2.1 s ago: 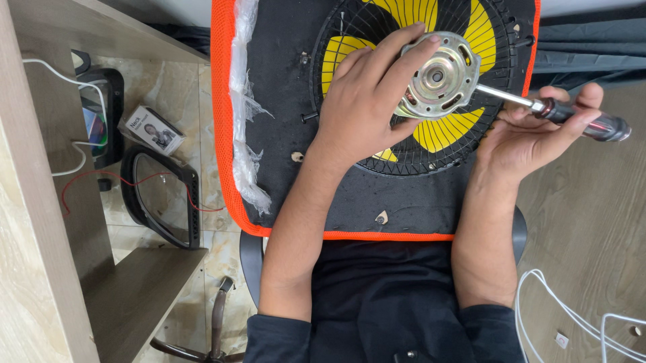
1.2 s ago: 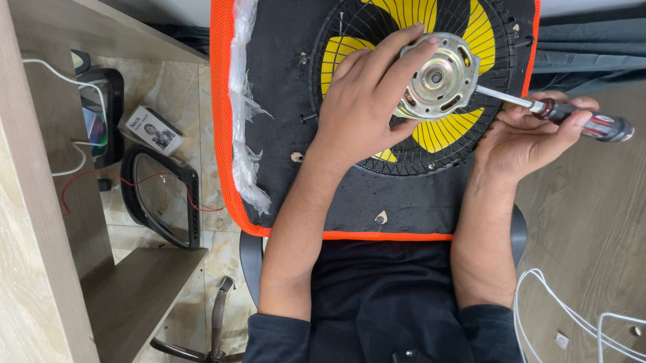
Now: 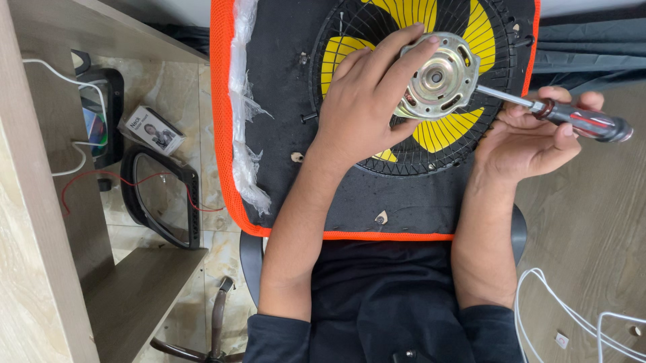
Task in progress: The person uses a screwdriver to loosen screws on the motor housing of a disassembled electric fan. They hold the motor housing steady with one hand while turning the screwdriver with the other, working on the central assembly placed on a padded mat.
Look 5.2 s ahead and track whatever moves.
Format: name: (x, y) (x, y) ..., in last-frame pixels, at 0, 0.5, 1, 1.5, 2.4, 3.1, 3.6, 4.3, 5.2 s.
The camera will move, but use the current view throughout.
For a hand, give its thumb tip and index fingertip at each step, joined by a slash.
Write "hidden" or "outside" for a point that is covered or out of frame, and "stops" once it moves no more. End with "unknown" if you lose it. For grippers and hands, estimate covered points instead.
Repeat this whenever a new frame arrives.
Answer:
right hand: (575, 121)/(588, 95) (585, 117)/(564, 107) (583, 121)/(578, 100) (583, 117)/(581, 93) (575, 119)/(582, 96) (587, 122)/(573, 100) (590, 118)/(570, 100) (590, 119)/(561, 111) (591, 117)/(558, 115)

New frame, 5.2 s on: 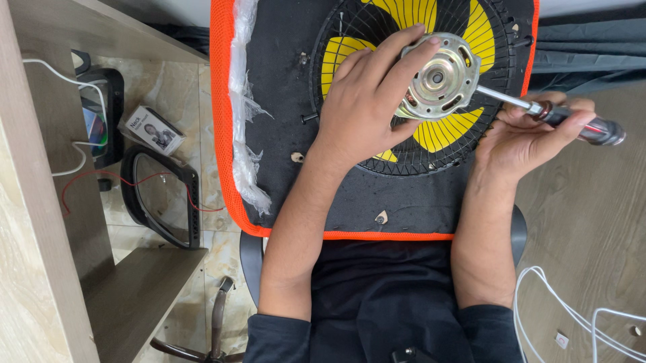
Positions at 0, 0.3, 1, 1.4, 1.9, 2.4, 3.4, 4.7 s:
right hand: (589, 117)/(556, 115) (586, 122)/(589, 87) (587, 119)/(568, 104) (580, 115)/(581, 88) (589, 123)/(570, 100) (585, 114)/(582, 88) (575, 117)/(581, 93) (587, 113)/(558, 114)

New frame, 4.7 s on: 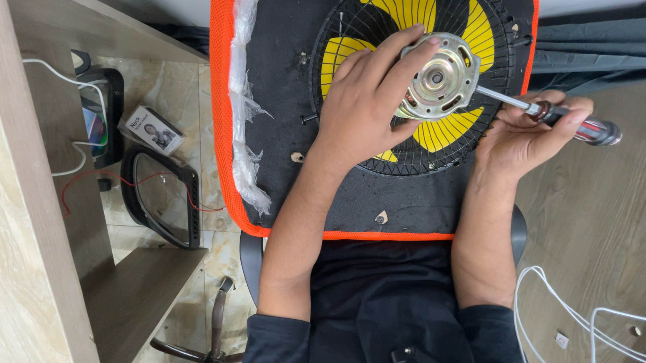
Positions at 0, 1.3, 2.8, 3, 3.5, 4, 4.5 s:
right hand: (587, 113)/(558, 114) (576, 113)/(583, 91) (570, 116)/(581, 94) (581, 115)/(563, 110) (572, 119)/(584, 93) (573, 114)/(582, 91) (578, 113)/(581, 94)

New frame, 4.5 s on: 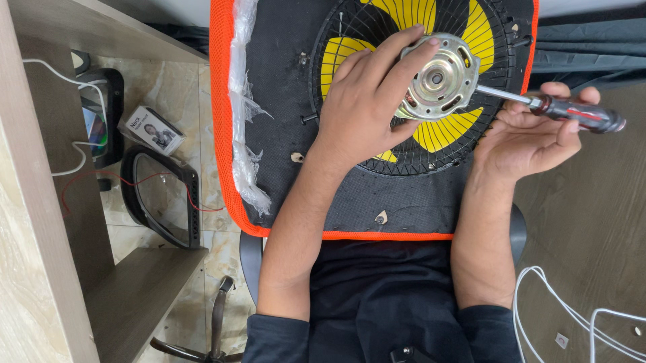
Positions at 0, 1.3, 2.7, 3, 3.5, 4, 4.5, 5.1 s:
right hand: (578, 114)/(582, 95) (578, 120)/(587, 90) (565, 120)/(588, 88) (585, 114)/(569, 99) (583, 115)/(585, 90) (586, 115)/(580, 90) (580, 121)/(587, 81) (575, 118)/(586, 81)

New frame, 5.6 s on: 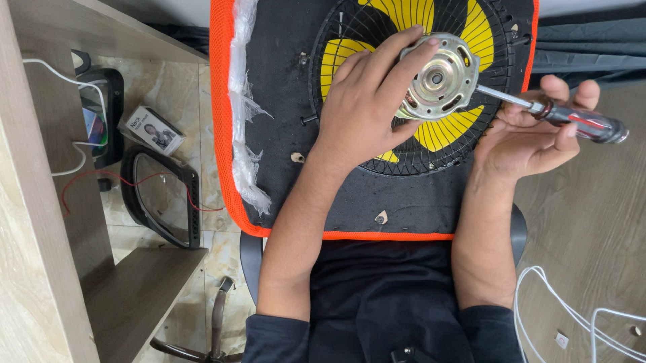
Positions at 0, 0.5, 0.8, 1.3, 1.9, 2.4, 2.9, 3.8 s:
right hand: (577, 120)/(583, 87) (585, 114)/(569, 97) (573, 116)/(597, 78) (575, 117)/(586, 88) (578, 114)/(580, 94) (587, 111)/(572, 99) (579, 108)/(584, 84) (578, 106)/(579, 94)

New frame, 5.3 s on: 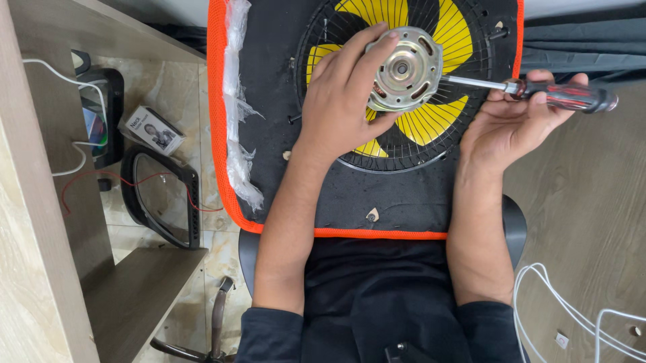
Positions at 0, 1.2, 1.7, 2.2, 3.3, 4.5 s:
screwdriver with red and black handle: (535, 92) (528, 78) (527, 76) (535, 72) (533, 57) (523, 62)
left hand: (398, 111)/(393, 38) (401, 112)/(396, 40) (405, 108)/(385, 41) (406, 106)/(393, 35) (404, 100)/(387, 31) unknown
right hand: (542, 97)/(581, 78) (542, 88)/(565, 69) (544, 78)/(559, 63) (554, 77)/(564, 53) (538, 63)/(547, 47) (536, 69)/(554, 45)

